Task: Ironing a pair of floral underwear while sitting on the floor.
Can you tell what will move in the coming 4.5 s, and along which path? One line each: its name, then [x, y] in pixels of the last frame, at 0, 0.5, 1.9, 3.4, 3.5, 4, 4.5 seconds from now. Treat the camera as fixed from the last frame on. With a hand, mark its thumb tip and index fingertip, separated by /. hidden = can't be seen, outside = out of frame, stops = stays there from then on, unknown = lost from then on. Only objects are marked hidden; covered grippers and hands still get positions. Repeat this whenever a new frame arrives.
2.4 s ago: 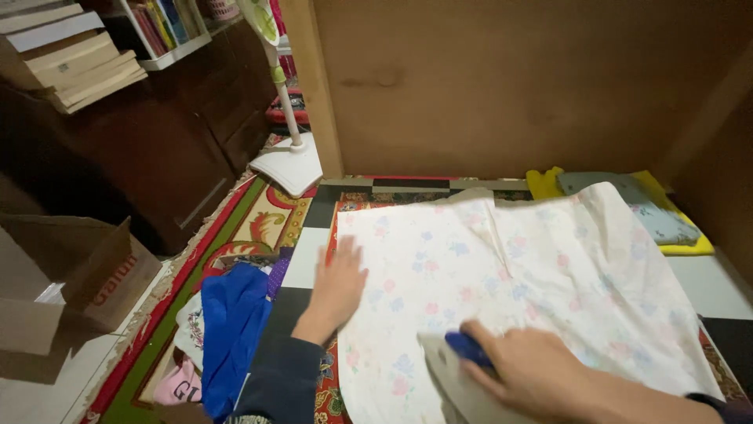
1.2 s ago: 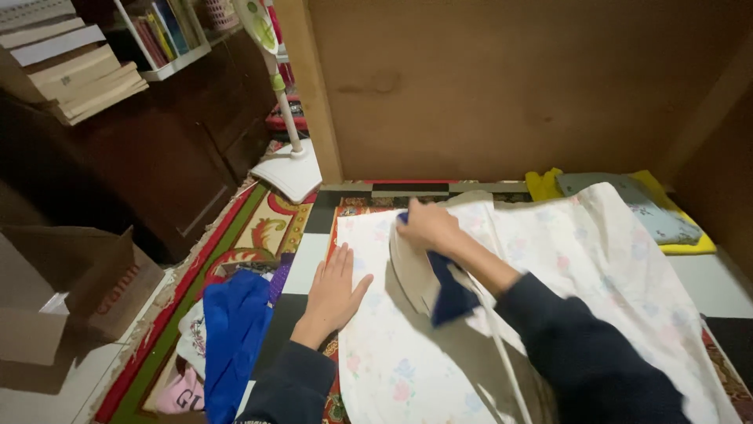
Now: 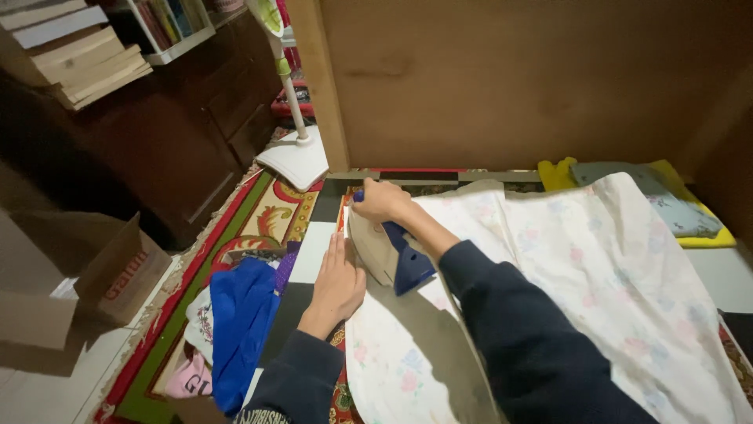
white and blue clothes iron: [386, 244] [417, 244] [518, 259] [573, 395] [548, 397] [428, 402] [431, 402]
right hand: [354, 206]/[370, 190] [393, 195]/[408, 181] [491, 208]/[507, 195] [552, 401]/[511, 367] [531, 405]/[492, 370] [390, 419]/[370, 384] outside/[366, 411]

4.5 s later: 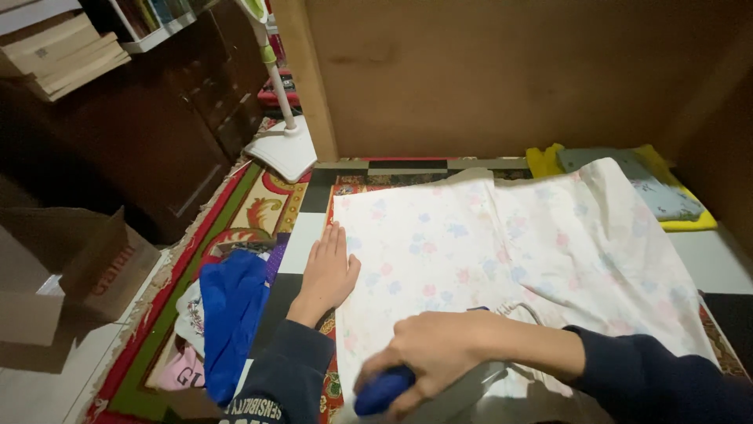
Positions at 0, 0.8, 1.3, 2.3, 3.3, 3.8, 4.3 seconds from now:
white and blue clothes iron: [426, 389] [515, 349] [458, 229] [419, 229] [389, 290] [440, 362] [455, 235]
left hand: [351, 258]/[338, 228] [354, 258]/[345, 228] [361, 262]/[356, 232] [338, 250]/[330, 226] [324, 249]/[326, 229] [372, 265]/[360, 234] [374, 267]/[364, 237]
right hand: [397, 423]/[361, 398] [471, 327]/[478, 298] [434, 183]/[453, 175] [389, 185]/[408, 172] [340, 248]/[362, 230] [396, 305]/[413, 289] [429, 183]/[449, 175]

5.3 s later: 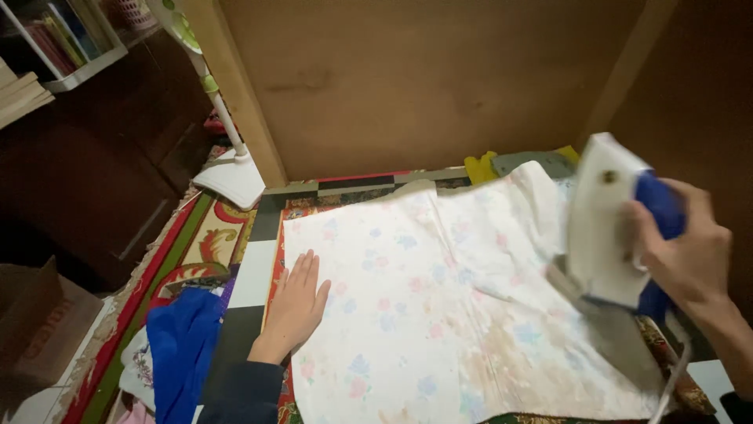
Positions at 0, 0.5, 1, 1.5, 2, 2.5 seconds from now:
white and blue clothes iron: [621, 230] [660, 259] [693, 283] stops
white floral underwear: [459, 304] [459, 304] [459, 304] [464, 297] [460, 298] [374, 313]
left hand: [325, 286]/[313, 257] [324, 284]/[310, 257] [299, 256]/[285, 245] [293, 238]/[279, 238] [285, 227]/[281, 229] [157, 220]/[159, 222]

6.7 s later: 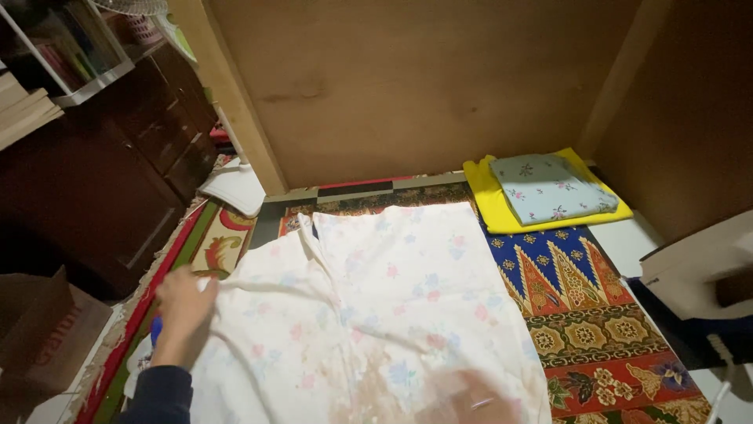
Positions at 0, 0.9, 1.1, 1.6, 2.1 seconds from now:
left hand: [215, 284]/[190, 279] [331, 230]/[323, 216] [349, 228]/[356, 208] [477, 236]/[480, 230] [461, 226]/[463, 213]
right hand: [449, 421]/[477, 385] [520, 414]/[530, 386] [541, 408]/[560, 387] [522, 416]/[539, 417] [543, 420]/outside

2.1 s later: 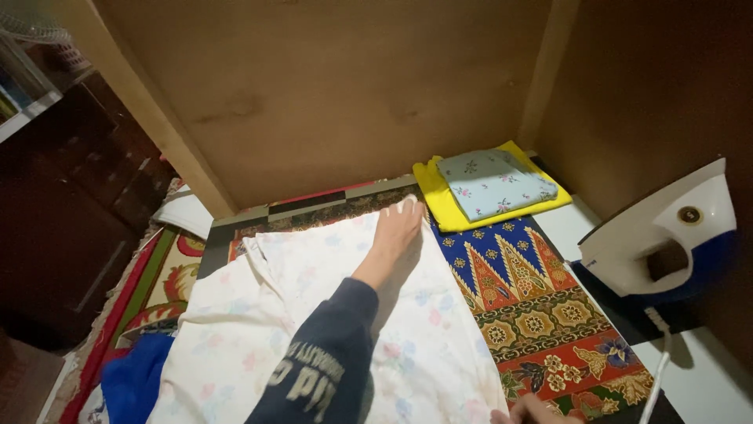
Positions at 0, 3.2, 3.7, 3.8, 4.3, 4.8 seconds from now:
white and blue clothes iron: [659, 241] [405, 412] [468, 389] [461, 382] [415, 278] [400, 239]
right hand: [513, 403]/[530, 405] outside/[393, 401] [443, 400]/[467, 362] [434, 390]/[457, 351] [373, 261]/[401, 242] [364, 219]/[392, 202]

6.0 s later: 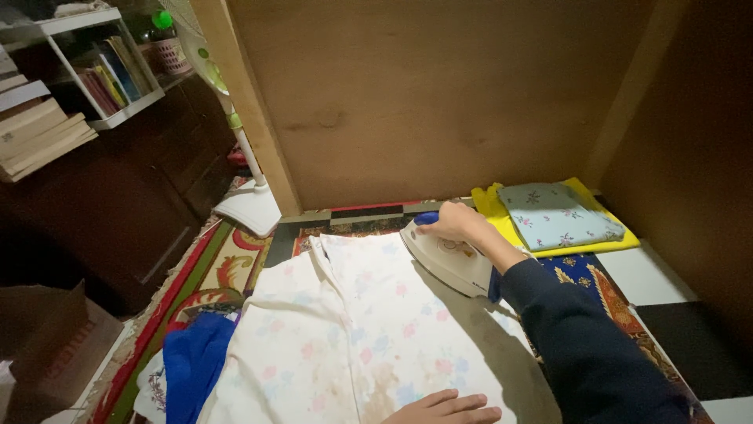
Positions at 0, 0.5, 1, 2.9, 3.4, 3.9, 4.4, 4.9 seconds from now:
white and blue clothes iron: [452, 257] [452, 305] [412, 271] [538, 412] [442, 371] [444, 373] [381, 277] [403, 300]
left hand: outside/[496, 417] outside outside unknown
right hand: [418, 234]/[448, 225] [415, 303]/[442, 298] [375, 245]/[402, 233] outside/[488, 395] [396, 352]/[403, 325] [396, 332]/[411, 320] [347, 239]/[361, 229] [359, 264]/[372, 251]

